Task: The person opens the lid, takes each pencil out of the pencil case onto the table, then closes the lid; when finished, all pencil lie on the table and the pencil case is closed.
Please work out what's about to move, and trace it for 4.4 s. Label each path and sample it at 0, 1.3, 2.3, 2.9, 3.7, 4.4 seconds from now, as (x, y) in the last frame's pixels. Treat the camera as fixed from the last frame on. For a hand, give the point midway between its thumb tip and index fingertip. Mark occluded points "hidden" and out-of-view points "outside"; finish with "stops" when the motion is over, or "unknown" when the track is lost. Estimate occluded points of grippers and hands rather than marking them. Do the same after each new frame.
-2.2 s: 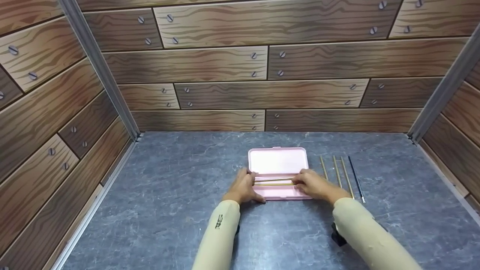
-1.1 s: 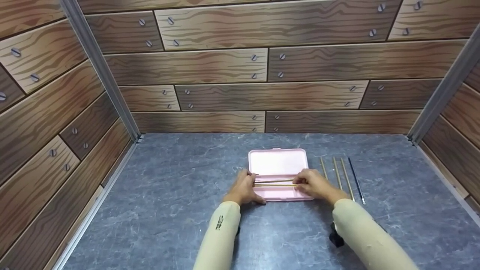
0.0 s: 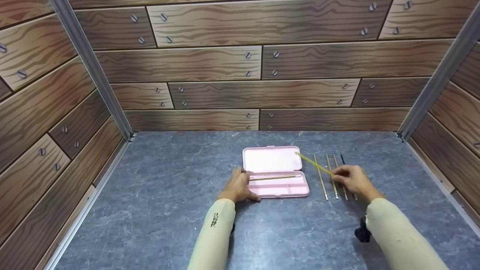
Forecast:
yellow pencil: (319, 167) (359, 166) (355, 174) stops
right hand: (336, 178) (365, 182) (362, 186) (347, 173) (294, 179) (292, 186)

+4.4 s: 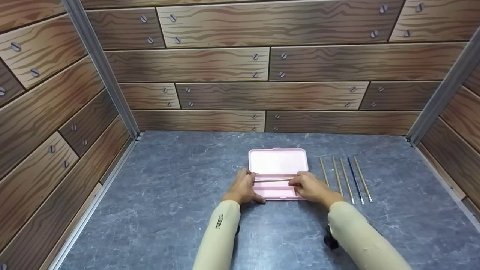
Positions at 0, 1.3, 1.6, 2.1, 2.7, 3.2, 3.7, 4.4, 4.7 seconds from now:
red and pink pencil: (277, 179) (280, 180) (284, 174) (298, 167) (348, 168) (372, 172) (369, 175) (370, 179) (369, 179)
right hand: (298, 189) (298, 185) (301, 182) (312, 179) (353, 179) (376, 184) (375, 188) (374, 187) (377, 183)

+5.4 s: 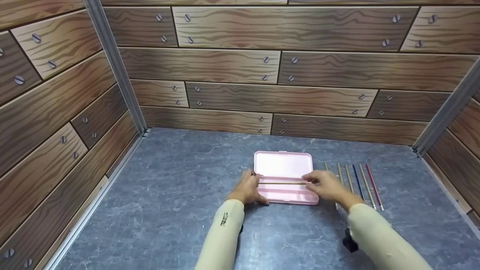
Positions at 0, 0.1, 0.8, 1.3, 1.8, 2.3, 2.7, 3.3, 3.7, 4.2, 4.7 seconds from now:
yellow pencil: (284, 183) (284, 183) hidden hidden (283, 189) (283, 188) (288, 183) (321, 173) (357, 166) (386, 171) (383, 187)
right hand: (310, 184) (306, 186) (302, 193) (302, 193) (302, 193) (303, 191) (310, 187) (338, 183) (370, 181) (388, 185) (389, 197)

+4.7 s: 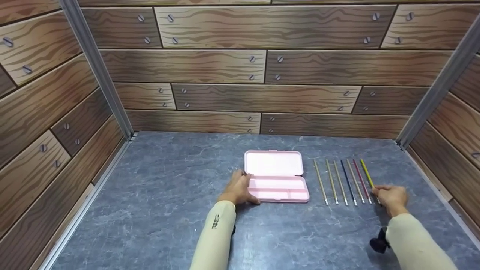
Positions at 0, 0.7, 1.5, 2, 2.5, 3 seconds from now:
left hand: (262, 193) (262, 192) (263, 190) (262, 190) (260, 185) (257, 181)
right hand: (376, 190) (376, 193) (326, 164) (300, 163) (303, 155) (304, 162)

